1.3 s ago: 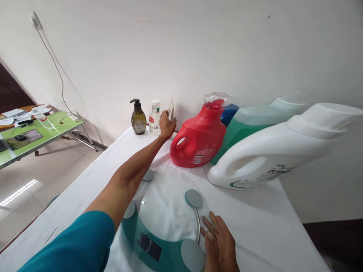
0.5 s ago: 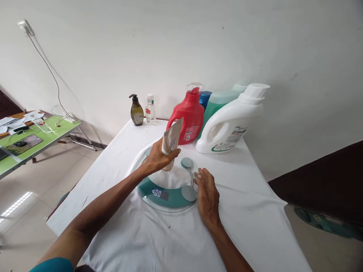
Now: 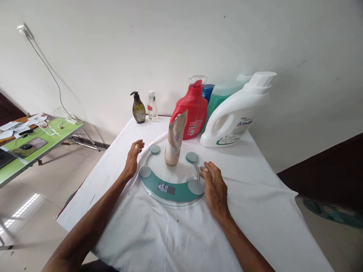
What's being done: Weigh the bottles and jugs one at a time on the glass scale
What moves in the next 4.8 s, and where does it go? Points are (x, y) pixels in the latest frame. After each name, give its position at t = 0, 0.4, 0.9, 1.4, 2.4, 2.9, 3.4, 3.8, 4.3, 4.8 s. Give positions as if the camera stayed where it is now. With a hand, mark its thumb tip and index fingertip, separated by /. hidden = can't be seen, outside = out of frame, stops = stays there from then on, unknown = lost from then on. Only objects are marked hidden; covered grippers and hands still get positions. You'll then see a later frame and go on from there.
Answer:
beige squeeze tube: (175, 140) (175, 140) (175, 140) (175, 140) (175, 140) (175, 140) (174, 138) (171, 136) (203, 115) (247, 132)
left hand: (136, 143)/(143, 141) (141, 147)/(145, 144) (141, 147)/(145, 145) (141, 147)/(145, 146) (141, 147)/(145, 146) (140, 141)/(143, 138) (183, 151)/(174, 138) (182, 149)/(173, 146) (222, 131)/(207, 125) (251, 144)/(243, 140)
right hand: (206, 166)/(206, 161) (203, 167)/(205, 161) (205, 166)/(207, 160) (207, 166)/(207, 161) (215, 168)/(207, 161) (216, 167)/(207, 160) (216, 167)/(208, 160) (215, 167)/(209, 160) (202, 173)/(215, 157) (194, 187)/(188, 186)

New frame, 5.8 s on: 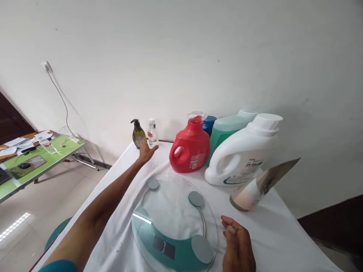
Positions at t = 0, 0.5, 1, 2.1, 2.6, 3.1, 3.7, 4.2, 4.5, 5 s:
small clear bottle with white cap: (153, 134) (155, 130) hidden (171, 188) stops
left hand: (158, 146)/(150, 140) (161, 137)/(152, 132) unknown
right hand: (231, 225)/(223, 221) (230, 224)/(221, 220) (229, 223)/(219, 219) (227, 227)/(211, 214) stops

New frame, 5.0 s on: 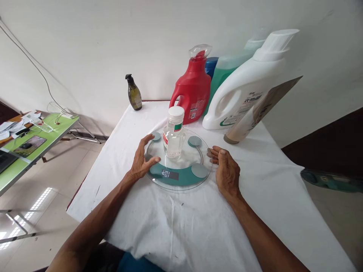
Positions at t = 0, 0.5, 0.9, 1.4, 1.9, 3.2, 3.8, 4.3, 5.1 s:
small clear bottle with white cap: (174, 134) (174, 137) (171, 139) (177, 108) (226, 116) (227, 119) stops
dark olive pump bottle: (134, 94) (134, 94) (134, 94) (134, 94) (134, 94) (135, 93) (151, 107) (172, 135) (172, 134)
left hand: (159, 157)/(153, 135) (175, 151)/(167, 132) (180, 148)/(173, 137) (195, 122)/(185, 116) (235, 130)/(225, 117) (144, 99)/(135, 96) (160, 117)/(150, 109) (182, 146)/(169, 137) (140, 138)/(144, 137)
right hand: (225, 148)/(210, 147) (227, 146)/(212, 146) (229, 146)/(214, 145) (228, 148)/(216, 145) (235, 151)/(225, 149) unknown

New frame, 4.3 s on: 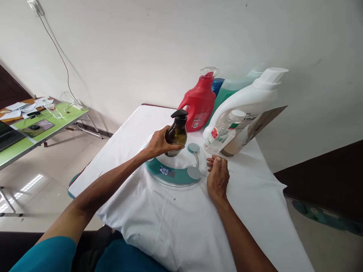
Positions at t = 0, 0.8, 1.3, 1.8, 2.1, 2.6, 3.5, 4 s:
left hand: (183, 147)/(172, 137) (146, 134)/(150, 135) (147, 134)/(150, 135) (146, 133)/(150, 135) (147, 133)/(150, 135) (155, 139)/(149, 124) (186, 144)/(176, 131) (191, 140)/(181, 129)
right hand: (220, 156)/(211, 158) (219, 154)/(207, 154) (218, 155)/(206, 154) (218, 155)/(207, 155) (219, 154)/(206, 154) (220, 153)/(208, 154) (222, 160)/(212, 159) (228, 183)/(211, 187)

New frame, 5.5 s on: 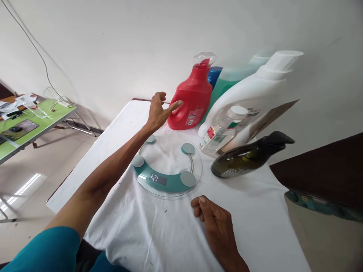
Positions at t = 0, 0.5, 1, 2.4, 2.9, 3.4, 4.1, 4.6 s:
red detergent jug: (191, 99) (193, 95) (175, 85) (171, 135) stops
left hand: (182, 102)/(168, 98) (193, 93)/(179, 104) (171, 87)/(155, 101) (152, 122)/(151, 115) (148, 116)/(143, 109) (133, 137)/(132, 129) (124, 131)/(133, 137) (125, 131)/(134, 138)

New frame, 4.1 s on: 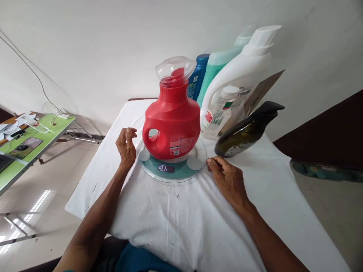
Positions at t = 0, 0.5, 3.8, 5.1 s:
blue plastic bottle: (197, 77) (197, 77) (175, 86) (172, 123)
left hand: (128, 128)/(137, 133) (129, 127)/(138, 134) (182, 82)/(173, 82) (128, 130)/(138, 131)
right hand: (209, 159)/(208, 168) (207, 160)/(207, 167) (214, 154)/(211, 166) (208, 159)/(205, 162)

